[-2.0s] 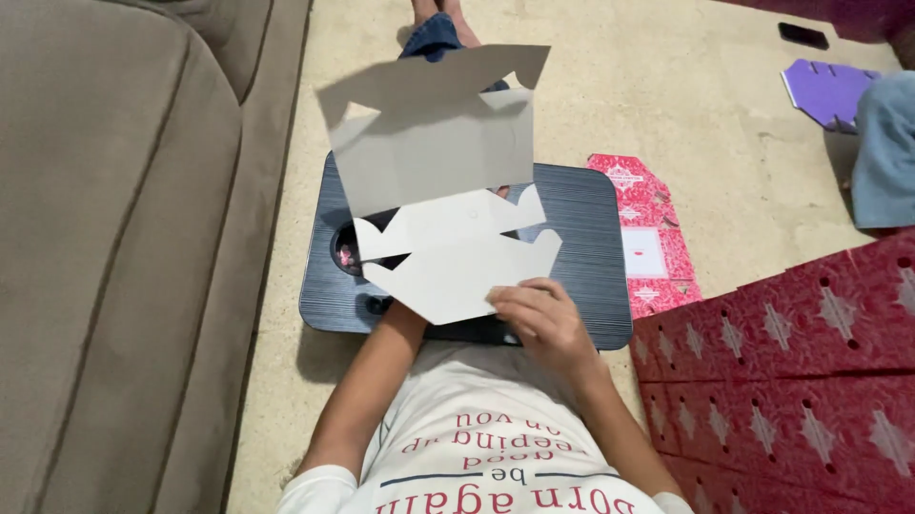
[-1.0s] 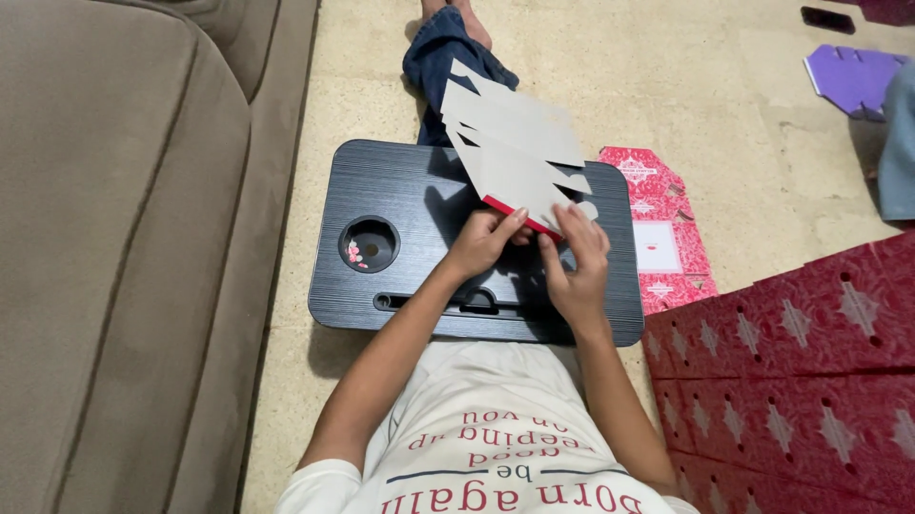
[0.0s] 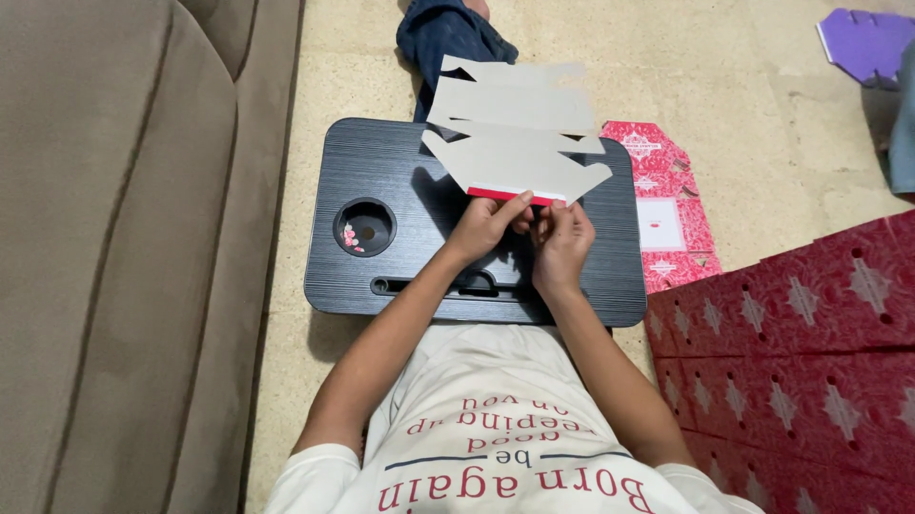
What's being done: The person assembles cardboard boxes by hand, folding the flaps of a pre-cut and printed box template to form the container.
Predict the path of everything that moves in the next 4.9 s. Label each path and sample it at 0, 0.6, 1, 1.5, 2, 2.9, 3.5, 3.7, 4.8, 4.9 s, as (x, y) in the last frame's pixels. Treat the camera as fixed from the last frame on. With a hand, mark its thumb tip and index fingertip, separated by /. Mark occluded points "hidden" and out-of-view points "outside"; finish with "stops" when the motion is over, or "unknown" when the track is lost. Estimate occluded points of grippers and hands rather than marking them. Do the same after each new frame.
pink patterned cardboard box template: (515, 123) (516, 121) (524, 124) (535, 124) (540, 127) (535, 141) (501, 197) (512, 192) (547, 191) (548, 187)
left hand: (527, 196)/(531, 214) (532, 196)/(536, 218) (528, 188)/(526, 224) (518, 176)/(515, 222) (521, 177)/(517, 223) (553, 230)/(530, 182) (399, 177)/(459, 142) (375, 168)/(416, 129) (446, 157)/(473, 152) (449, 159)/(478, 156)
right hand: (557, 202)/(545, 216) (546, 199)/(535, 221) (555, 204)/(539, 230) (564, 202)/(545, 228) (564, 200)/(541, 224) (613, 208)/(575, 225) (704, 151)/(674, 163) (618, 224)/(602, 233) (459, 243)/(460, 238) (460, 224)/(470, 222)

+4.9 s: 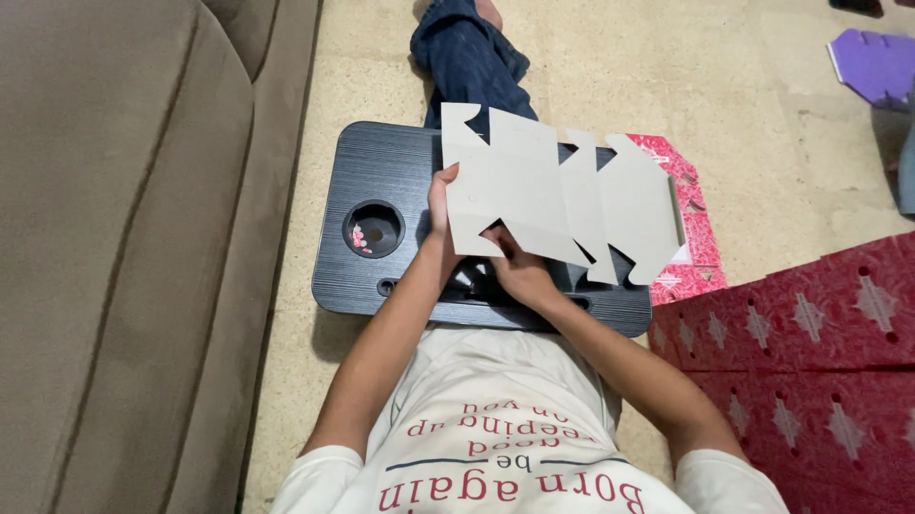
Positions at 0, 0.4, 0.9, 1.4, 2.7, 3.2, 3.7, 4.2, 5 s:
pink patterned cardboard box template: (558, 193) (563, 179) (590, 185) (595, 190) (581, 195) (561, 176) (558, 178) (553, 170) (548, 163)
left hand: (461, 162)/(488, 160) (472, 171)/(490, 184) (537, 198)/(527, 228) (538, 197)/(529, 228) (489, 164)/(494, 199) (484, 159)/(482, 162) (520, 184)/(509, 186) (517, 180)/(503, 183) (498, 168)/(494, 176)
right hand: (470, 226)/(479, 225) (517, 205)/(496, 228) (555, 203)/(537, 231) (544, 200)/(528, 227) (585, 233)/(522, 225) (517, 237)/(510, 252) (527, 232)/(522, 241) (573, 213)/(545, 220) (593, 212)/(556, 191)

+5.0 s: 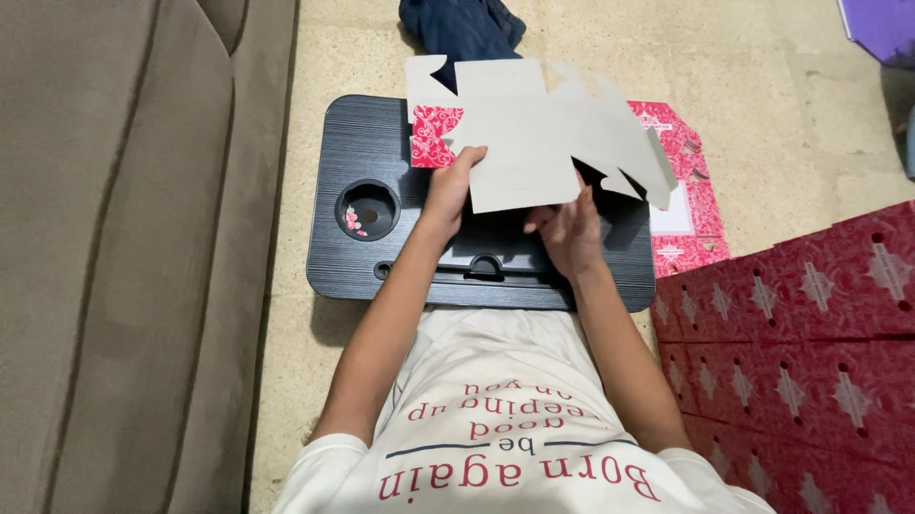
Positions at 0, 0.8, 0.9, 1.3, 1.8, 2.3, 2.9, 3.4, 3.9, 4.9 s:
pink patterned cardboard box template: (543, 137) (569, 179) (566, 167) (562, 166) (556, 154) (552, 125) (554, 144) (550, 136) (553, 135) (558, 136)
left hand: (492, 144)/(487, 152) (531, 173)/(526, 178) (530, 171)/(524, 178) (529, 179)/(518, 176) (516, 164)/(499, 161) (513, 162)/(502, 164) (496, 157)/(497, 162) (488, 159)/(509, 174) (478, 142)/(517, 173) (542, 199)/(537, 215)
right hand: (592, 188)/(552, 166) (521, 225)/(519, 208) (524, 226)/(519, 212) (537, 233)/(519, 229) (544, 219)/(556, 208) (569, 182)/(569, 198) (551, 196)/(537, 220) (580, 190)/(551, 203) (581, 185)/(554, 207) (565, 191)/(545, 216)

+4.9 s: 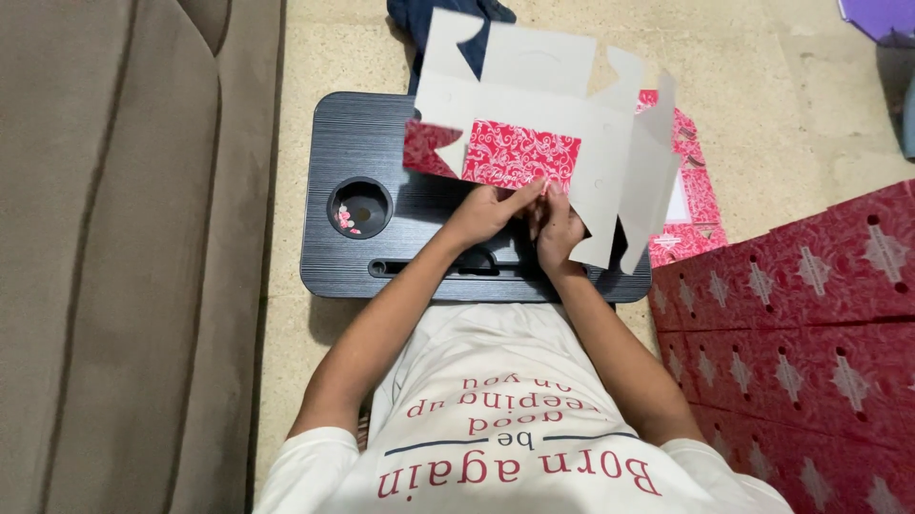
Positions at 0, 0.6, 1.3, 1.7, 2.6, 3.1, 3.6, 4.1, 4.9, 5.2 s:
pink patterned cardboard box template: (550, 128) (560, 124) (572, 131) (545, 129) (489, 114) (494, 116) (511, 119) (504, 115) (475, 116) (477, 127)
left hand: (536, 193)/(532, 209) (536, 173)/(534, 207) (492, 145)/(504, 184) (493, 164)/(496, 154) (515, 176)/(507, 172) (514, 180)/(509, 174) (510, 176)/(513, 176) (527, 184)/(523, 201) (501, 162)/(496, 191) (501, 166)/(492, 192)
right hand: (559, 184)/(540, 210) (558, 182)/(538, 202) (559, 180)/(539, 201) (544, 188)/(522, 213) (557, 187)/(549, 196) (564, 182)/(547, 190) (569, 183)/(549, 196) (560, 185)/(537, 204) (540, 189)/(524, 205) (545, 186)/(533, 208)

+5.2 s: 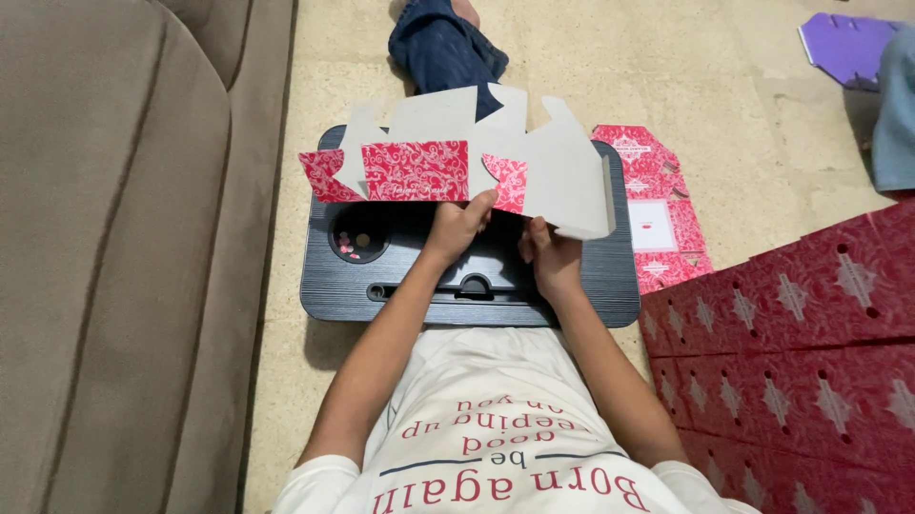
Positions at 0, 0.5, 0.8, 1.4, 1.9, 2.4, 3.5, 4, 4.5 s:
pink patterned cardboard box template: (472, 157) (483, 157) (478, 157) (485, 150) (495, 149) (485, 142) (520, 176) (525, 217) (557, 206)
left hand: (495, 193)/(486, 218) (530, 207)/(520, 225) (517, 208)/(515, 220) (528, 213)/(520, 236) (524, 203)/(511, 236) (505, 186)/(504, 221) (475, 182)/(483, 190) (482, 187)/(497, 212) (446, 218)/(466, 237)
right hand: (536, 212)/(525, 234) (537, 204)/(526, 229) (537, 210)/(519, 233) (534, 212)/(523, 229) (534, 214)/(519, 233) (531, 215)/(516, 235) (549, 260)/(514, 254) (518, 299)/(506, 271) (500, 220)/(497, 247)

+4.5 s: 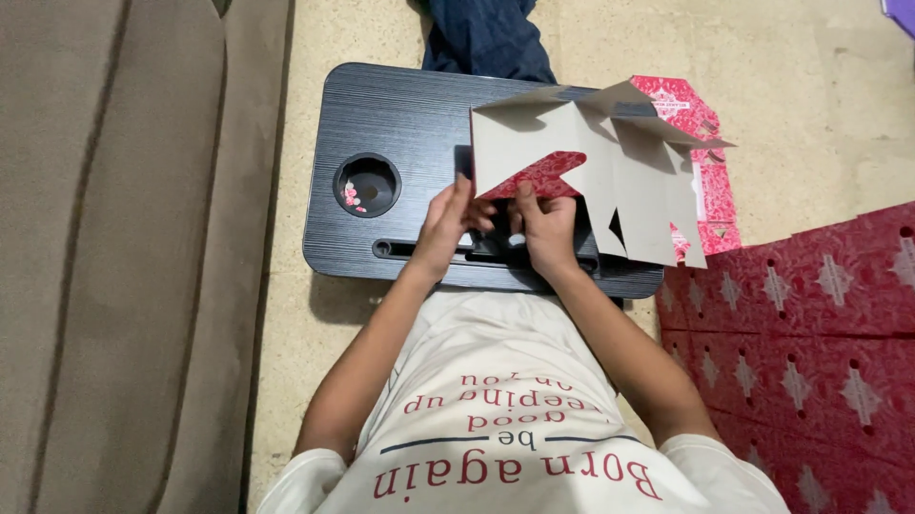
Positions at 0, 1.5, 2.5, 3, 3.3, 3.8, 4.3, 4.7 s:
pink patterned cardboard box template: (586, 168) (584, 180) (557, 168) (550, 166) (548, 160) (544, 158) (521, 155) (523, 149)
left hand: (463, 175)/(484, 197) (479, 189)/(491, 233) (495, 198)/(509, 231) (487, 196)/(505, 230) (481, 192)/(499, 226) (513, 199)/(512, 216) (477, 191)/(491, 202) (477, 190)/(488, 200)
right hand: (522, 181)/(516, 210) (513, 191)/(509, 233) (520, 192)/(511, 238) (524, 193)/(514, 230) (530, 188)/(515, 224) (519, 189)/(512, 231) (502, 199)/(495, 222) (518, 193)/(503, 200)

